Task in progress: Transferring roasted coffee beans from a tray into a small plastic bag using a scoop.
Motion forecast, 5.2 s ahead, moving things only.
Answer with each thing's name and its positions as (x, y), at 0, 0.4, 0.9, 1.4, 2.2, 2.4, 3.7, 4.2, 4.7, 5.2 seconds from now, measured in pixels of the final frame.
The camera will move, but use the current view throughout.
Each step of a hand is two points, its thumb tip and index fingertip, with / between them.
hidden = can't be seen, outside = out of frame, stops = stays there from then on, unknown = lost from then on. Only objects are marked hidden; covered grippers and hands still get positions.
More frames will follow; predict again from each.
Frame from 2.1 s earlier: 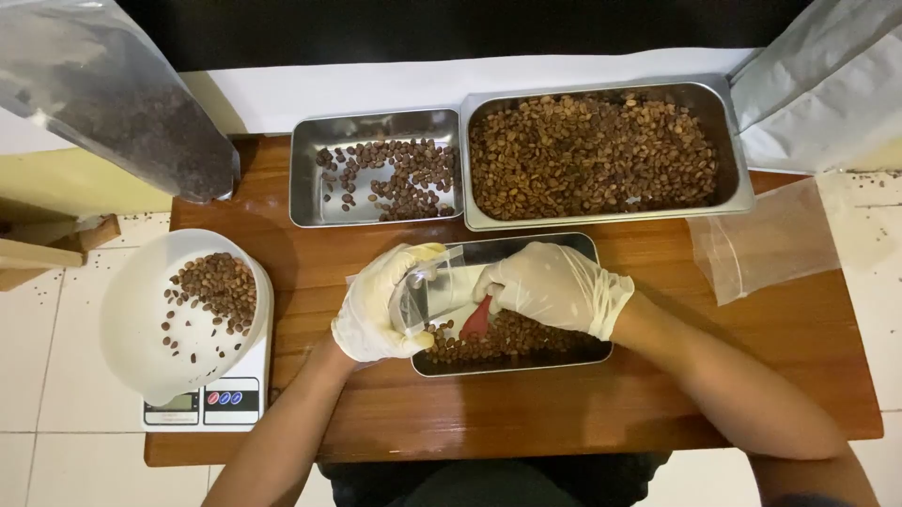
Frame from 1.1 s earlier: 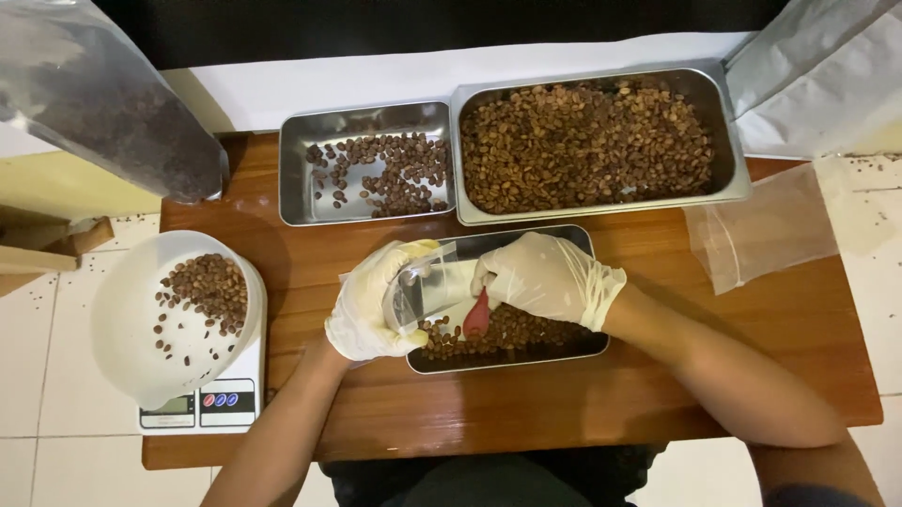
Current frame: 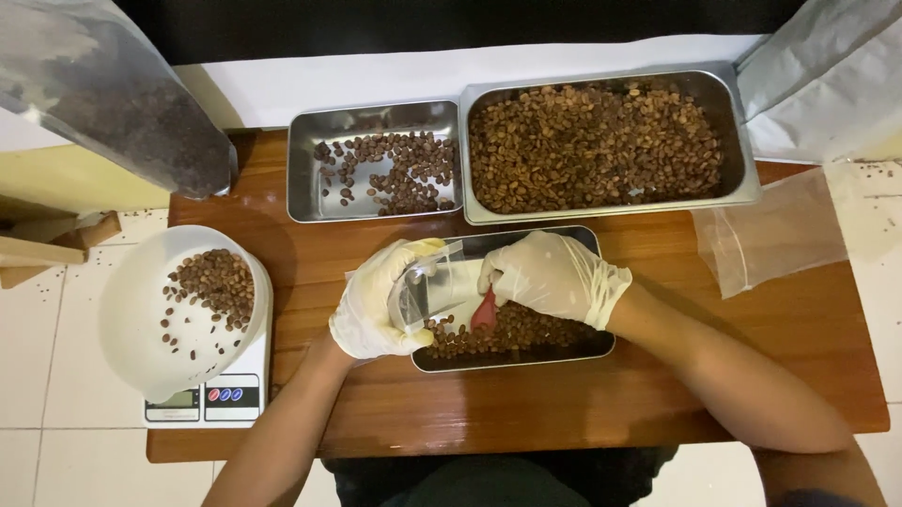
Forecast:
small red scoop: (485, 311) (483, 314) (485, 314) (464, 269) (456, 295) (449, 316) stops
right hand: (492, 275)/(487, 285) (488, 285)/(489, 296) (494, 274)/(487, 289) (516, 237)/(486, 238) (478, 275)/(474, 277) (464, 297)/(462, 302) (466, 291)/(460, 302) (470, 281)/(462, 289) (471, 290)/(463, 302) (469, 287)/(463, 299)

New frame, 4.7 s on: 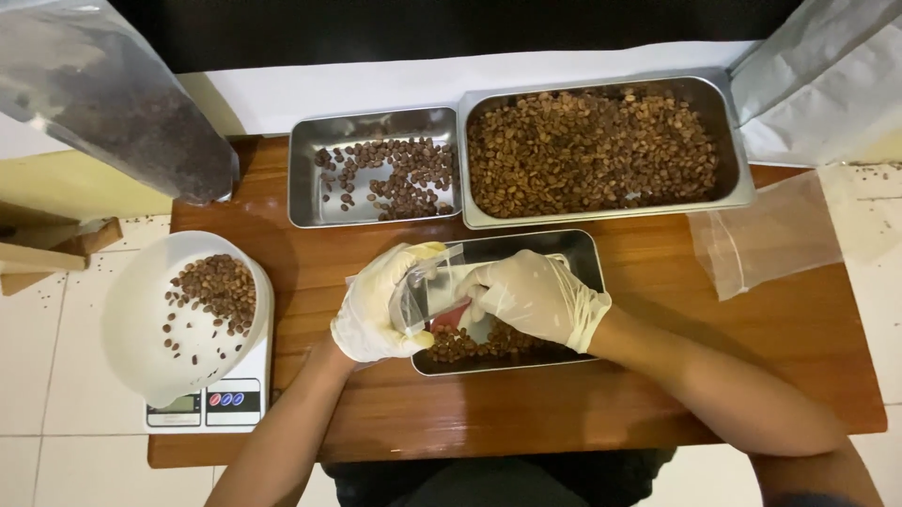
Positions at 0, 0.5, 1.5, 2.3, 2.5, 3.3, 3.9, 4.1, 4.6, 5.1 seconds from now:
small red scoop: (450, 317) (446, 316) (458, 255) (508, 277) (517, 258) (488, 318) (483, 320) (483, 314) (491, 311) (492, 307)
right hand: (472, 293)/(464, 305) (470, 290)/(464, 302) (524, 254)/(489, 243) (529, 251)/(539, 261) (549, 249)/(541, 252) (503, 304)/(502, 305) (496, 306)/(496, 314) (499, 295)/(501, 303) (499, 279)/(505, 282) (510, 272)/(500, 278)

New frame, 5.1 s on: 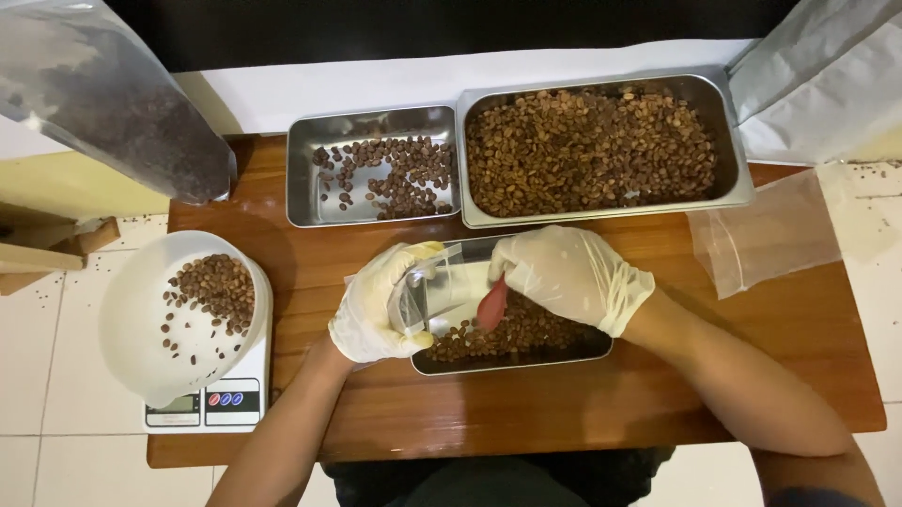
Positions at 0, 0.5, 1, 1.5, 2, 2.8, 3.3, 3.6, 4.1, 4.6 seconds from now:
small red scoop: (492, 304) (476, 315) (478, 316) (498, 285) (490, 278) (470, 312) (467, 323) (468, 321) (445, 317) (446, 314)
right hand: (510, 269)/(500, 275) (483, 287)/(489, 292) (486, 285)/(489, 291) (539, 234)/(510, 248) (532, 234)/(512, 238) (480, 293)/(488, 305) (485, 304)/(476, 310) (484, 301)/(473, 306) (464, 301)/(472, 309) (460, 309)/(469, 314)

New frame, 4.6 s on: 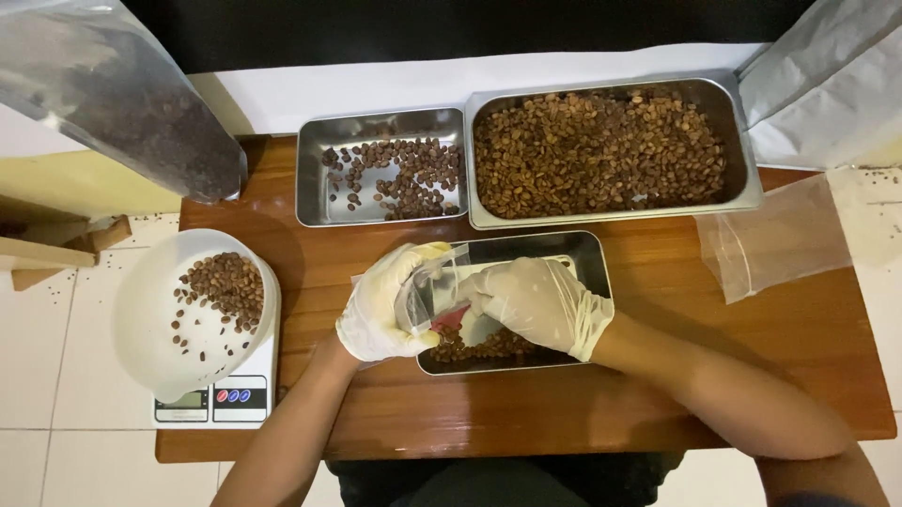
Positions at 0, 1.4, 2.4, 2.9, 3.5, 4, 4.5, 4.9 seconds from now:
small red scoop: (451, 317) (527, 291) (459, 322) (456, 321) (472, 317) (489, 279) (461, 282) (555, 272)
left hand: (445, 348)/(443, 260) (449, 325)/(447, 252) (435, 348)/(440, 269) (442, 352)/(445, 266) (443, 351)/(443, 263) (437, 351)/(442, 266) (439, 350)/(444, 263) (443, 338)/(452, 251)
right hand: (465, 311)/(473, 317) (571, 263)/(534, 273) (481, 308)/(473, 321) (477, 314)/(468, 329) (489, 284)/(473, 291) (545, 239)/(514, 247) (513, 278)/(498, 283) (580, 253)/(555, 254)

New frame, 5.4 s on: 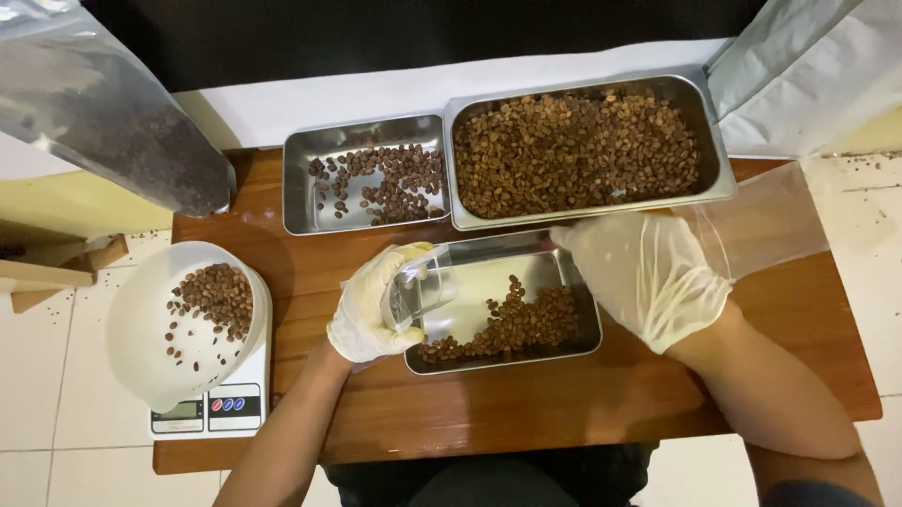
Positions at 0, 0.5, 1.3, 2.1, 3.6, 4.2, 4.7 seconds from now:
small red scoop: hidden hidden (514, 264) (508, 295) (486, 280) (474, 257) (479, 291)
right hand: (572, 241)/(583, 251) (542, 290)/(560, 300) (531, 255)/(538, 260) (532, 269)/(521, 278) (523, 262)/(501, 264) (530, 262)/(503, 256) (522, 273)/(514, 277)

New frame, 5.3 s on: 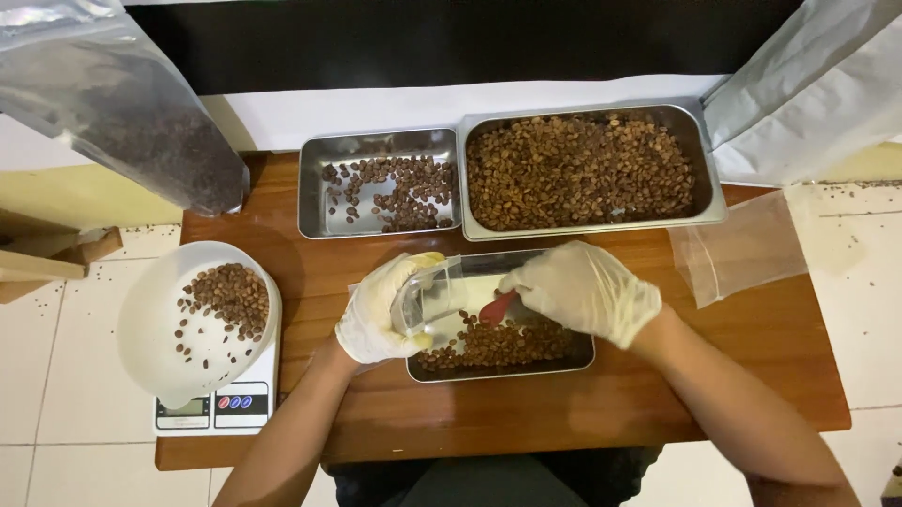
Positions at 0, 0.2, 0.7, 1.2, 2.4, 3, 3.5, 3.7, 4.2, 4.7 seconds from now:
small red scoop: (498, 307) (488, 313) (492, 309) (492, 313) (523, 284) (477, 297) (488, 288) (471, 313) (471, 314) (468, 321)
left hand: (440, 348)/(436, 279) (437, 347)/(436, 276) (437, 347)/(443, 263) (433, 347)/(439, 268) (449, 332)/(444, 264) (435, 350)/(442, 267) stops
right hand: (517, 288)/(508, 292) (498, 276)/(492, 293) (494, 284)/(521, 297) (490, 290)/(517, 296) (550, 260)/(536, 270) (491, 281)/(503, 294) (506, 269)/(498, 270) (484, 297)/(488, 298) (483, 294)/(496, 300) (475, 302)/(491, 304)

